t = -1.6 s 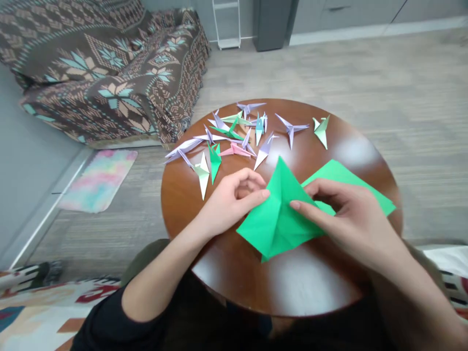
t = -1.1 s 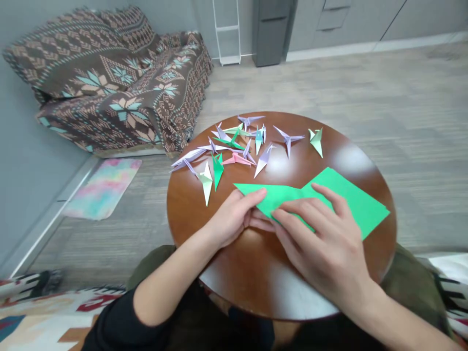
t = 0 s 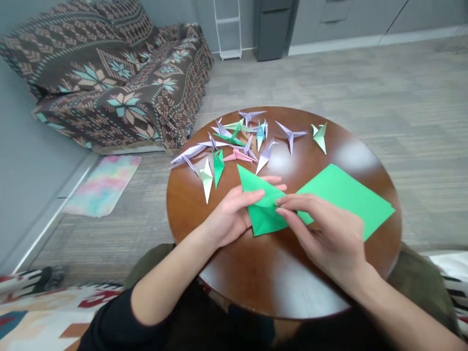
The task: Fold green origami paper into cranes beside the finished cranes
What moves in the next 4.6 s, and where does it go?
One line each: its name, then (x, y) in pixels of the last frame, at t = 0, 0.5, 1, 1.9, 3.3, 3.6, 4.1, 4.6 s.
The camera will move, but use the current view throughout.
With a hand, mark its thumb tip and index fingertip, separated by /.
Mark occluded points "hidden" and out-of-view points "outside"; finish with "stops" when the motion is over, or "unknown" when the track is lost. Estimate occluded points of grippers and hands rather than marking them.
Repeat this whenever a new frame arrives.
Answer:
partly folded green origami paper: (265, 205) (265, 207) (276, 208) (291, 213) (292, 213) (292, 206) (290, 210) (293, 225)
left hand: (269, 194)/(281, 181) (264, 187)/(263, 181) (244, 171)/(249, 168) (248, 181)/(253, 174) (275, 201)/(269, 200) (275, 202)/(270, 199) (270, 195)/(264, 193) (281, 209)/(272, 199)
right hand: (282, 211)/(279, 215) (284, 204)/(292, 215) (298, 205)/(309, 216) (303, 218)/(310, 226) (309, 219)/(307, 223) (302, 217)/(298, 216) (303, 219)/(300, 223) (292, 216)/(301, 232)

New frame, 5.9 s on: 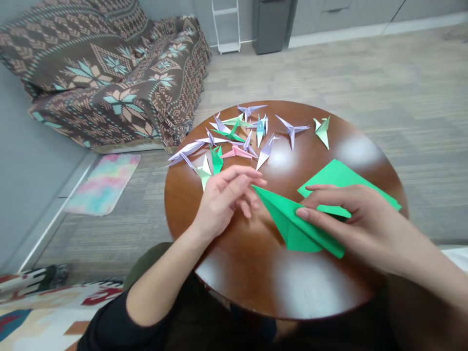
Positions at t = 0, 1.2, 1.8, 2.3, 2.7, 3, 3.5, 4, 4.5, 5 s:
partly folded green origami paper: (294, 224) (293, 227) (287, 226) (284, 226) (284, 228) (287, 225) (287, 221) (288, 222) (287, 225) (292, 238)
left hand: (257, 180)/(260, 180) (275, 201)/(271, 201) (287, 216)/(269, 221) (283, 212)/(268, 217) (274, 199)/(266, 203) (267, 194)/(265, 195) (268, 189)/(262, 191) (266, 189)/(262, 193) (267, 195)/(262, 194) (270, 220)/(264, 219)
right hand: (297, 213)/(305, 231) (293, 214)/(304, 235) (288, 215)/(291, 229) (283, 211)/(289, 224) (285, 211)/(291, 227) (287, 211)/(294, 226) (287, 210)/(295, 222) (289, 209)/(295, 223) (287, 211)/(294, 226) (286, 223)/(292, 237)

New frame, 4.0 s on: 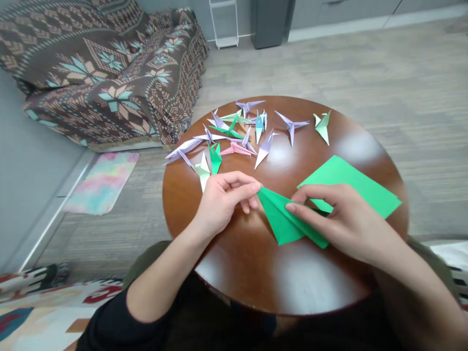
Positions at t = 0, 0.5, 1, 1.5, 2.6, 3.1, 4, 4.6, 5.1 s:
partly folded green origami paper: (287, 219) (286, 222) (291, 236) (290, 239) (291, 249) (293, 251) (297, 250) (308, 249) (295, 201)
left hand: (265, 186)/(261, 190) (266, 192)/(261, 191) (269, 217)/(263, 217) (272, 226)/(276, 217) (271, 238)/(274, 218) (272, 238)/(277, 219) (267, 230)/(268, 208) (244, 207)/(245, 185) (286, 203)/(285, 198)
right hand: (288, 207)/(294, 220) (286, 209)/(293, 223) (285, 220)/(291, 235) (279, 223)/(285, 235) (277, 231)/(287, 242) (277, 231)/(284, 241) (284, 232)/(296, 240) (295, 230)/(311, 245) (290, 201)/(290, 205)

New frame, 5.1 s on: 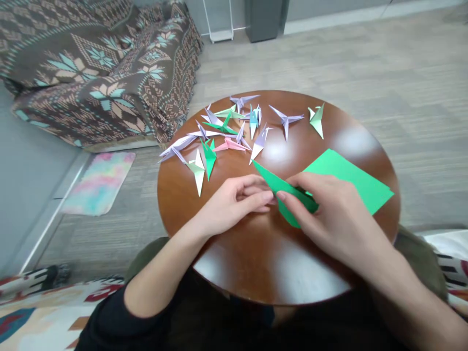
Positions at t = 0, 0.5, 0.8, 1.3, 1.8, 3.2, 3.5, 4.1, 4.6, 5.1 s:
partly folded green origami paper: (287, 195) (269, 212) (272, 198) (255, 178) (261, 185) (262, 185) (256, 181) (244, 176) (253, 181) (256, 184)
left hand: (277, 197)/(277, 192) (259, 181)/(261, 166) (262, 188)/(258, 160) (258, 184)/(247, 159) (258, 181)/(249, 170) (254, 183)/(238, 186) (252, 180)/(240, 177) (240, 169)/(236, 171) (252, 178)/(243, 191) (262, 185)/(243, 144)
right hand: (282, 196)/(283, 200) (285, 193)/(288, 169) (284, 182)/(292, 179) (279, 189)/(282, 158) (286, 186)/(286, 173) (286, 191)/(280, 184) (289, 182)/(284, 177) (291, 179)/(291, 181) (280, 192)/(285, 192) (283, 189)/(287, 198)

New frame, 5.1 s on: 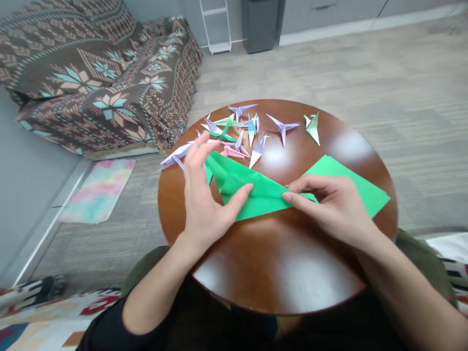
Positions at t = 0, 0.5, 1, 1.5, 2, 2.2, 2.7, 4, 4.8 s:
partly folded green origami paper: (256, 191) (267, 208) (259, 214) (260, 218) (261, 218) (266, 219) (264, 227) (252, 225) (257, 228)
left hand: (262, 193)/(243, 153) (262, 219)/(260, 212) (261, 217)/(253, 221) (258, 223)/(250, 225) (256, 219)/(249, 223) (263, 224)/(252, 227) (263, 218)/(256, 223) (246, 222)/(249, 226) (252, 224)/(254, 229)
right hand: (282, 196)/(287, 205) (275, 208)/(274, 213) (282, 201)/(292, 203) (283, 208)/(289, 208) (281, 213)/(283, 197) (271, 219)/(278, 214) (274, 208)/(280, 209) (278, 212)/(285, 211) (271, 221)/(274, 211)

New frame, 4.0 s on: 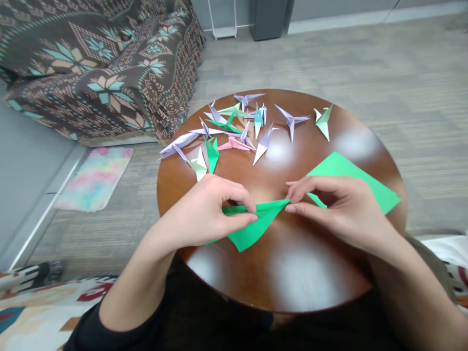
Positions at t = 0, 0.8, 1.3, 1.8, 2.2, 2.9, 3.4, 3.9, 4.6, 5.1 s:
partly folded green origami paper: (257, 221) (263, 224) (266, 227) (279, 220) (281, 220) (284, 222) (308, 264) (308, 265) (305, 261) (302, 259)
left hand: (251, 217)/(255, 222) (258, 221)/(259, 226) (261, 221)/(257, 228) (286, 209)/(277, 206) (285, 215)/(280, 208) (299, 202)/(280, 206) (288, 194)/(281, 199) (296, 207)/(284, 205) (292, 201)/(279, 204) (301, 215)/(280, 212)
right hand: (286, 208)/(293, 208) (278, 218)/(282, 208) (273, 216)/(284, 220) unknown

